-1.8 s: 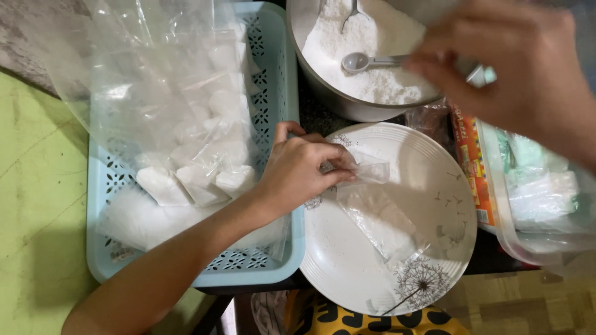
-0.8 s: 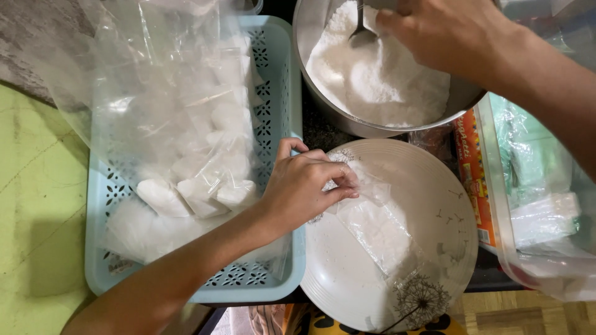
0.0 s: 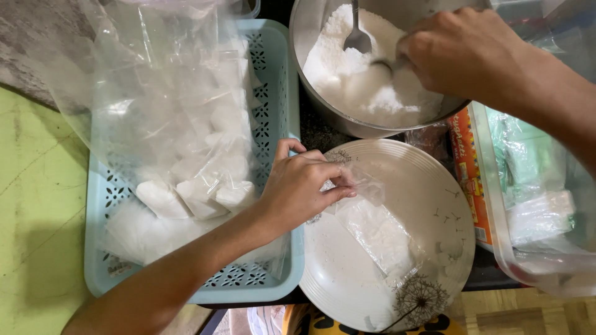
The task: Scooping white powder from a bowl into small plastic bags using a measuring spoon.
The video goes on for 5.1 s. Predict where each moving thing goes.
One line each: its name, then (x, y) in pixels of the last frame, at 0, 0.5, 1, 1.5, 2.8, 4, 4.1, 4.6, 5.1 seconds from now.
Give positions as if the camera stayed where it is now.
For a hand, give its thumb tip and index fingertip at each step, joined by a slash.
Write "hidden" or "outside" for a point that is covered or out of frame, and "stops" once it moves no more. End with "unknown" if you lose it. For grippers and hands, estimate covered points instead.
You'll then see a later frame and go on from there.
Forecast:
gray measuring spoon: (393, 67) (370, 70) (380, 87) (370, 104) (376, 81) (406, 153) (406, 147) (397, 153) (393, 171)
right hand: (430, 36)/(429, 52) (384, 63)/(380, 62) (391, 78)/(386, 86) (380, 112)/(374, 102) (395, 76)/(389, 76) (426, 158)/(411, 142) (428, 153)/(414, 135) (415, 144)/(424, 144) (429, 163)/(410, 169)

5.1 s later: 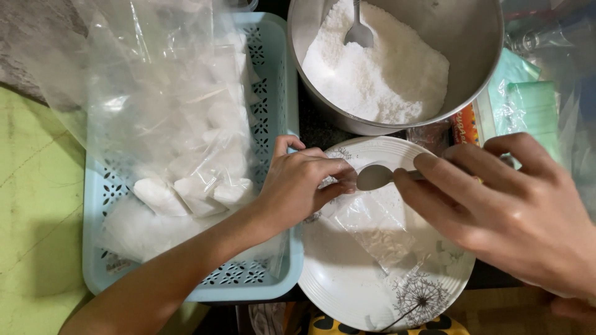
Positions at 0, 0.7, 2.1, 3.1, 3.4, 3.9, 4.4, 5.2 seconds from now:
gray measuring spoon: (390, 176) (365, 78) (414, 152) (397, 168) (393, 76) (365, 90) (398, 86) (414, 166)
right hand: (428, 168)/(408, 174) (385, 69)/(369, 73) (438, 159)/(418, 140) (428, 163)/(418, 162) (409, 77)/(414, 70) (382, 81)/(376, 83) (423, 87)/(409, 80) (440, 170)/(420, 155)

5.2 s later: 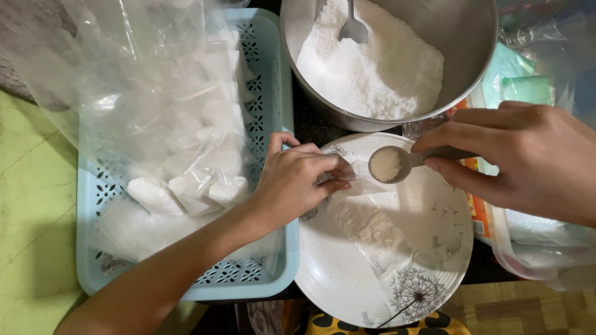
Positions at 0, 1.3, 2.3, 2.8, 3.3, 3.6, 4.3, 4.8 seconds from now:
gray measuring spoon: (412, 159) (362, 73) (407, 144) (403, 156) (387, 160) (389, 155) (367, 81) (388, 82)
right hand: (438, 164)/(418, 149) (388, 60)/(369, 65) (432, 151)/(407, 135) (424, 155)/(418, 142) (428, 153)/(415, 151) (431, 144)/(410, 142) (386, 70)/(378, 74) (409, 81)/(397, 77)

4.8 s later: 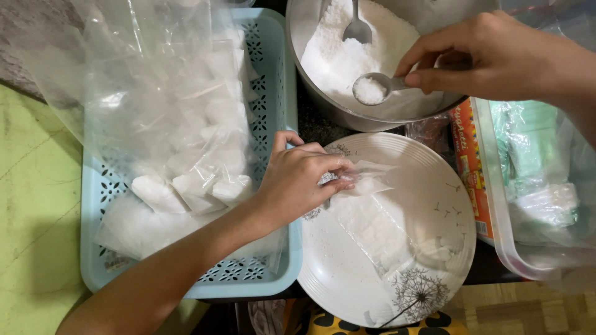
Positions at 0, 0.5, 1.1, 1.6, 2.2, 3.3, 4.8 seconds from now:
gray measuring spoon: (392, 84) (416, 149) (402, 159) (401, 132) (366, 63) (411, 146) (378, 192)
right hand: (413, 83)/(401, 79) (439, 155)/(416, 137) (426, 158)/(426, 148) (443, 127)/(426, 124) (390, 46)/(373, 52) (432, 153)/(412, 136) (387, 187)/(386, 177)

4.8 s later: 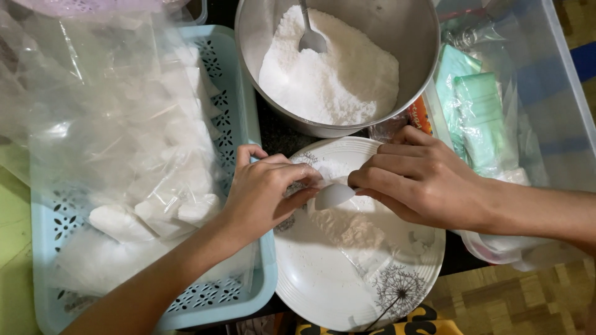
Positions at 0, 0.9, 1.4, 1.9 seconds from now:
gray measuring spoon: (346, 194) (343, 206) (340, 210) (404, 185)
right hand: (354, 188)/(352, 178) (355, 198)/(341, 186) (352, 202)/(332, 190) (406, 184)/(380, 181)

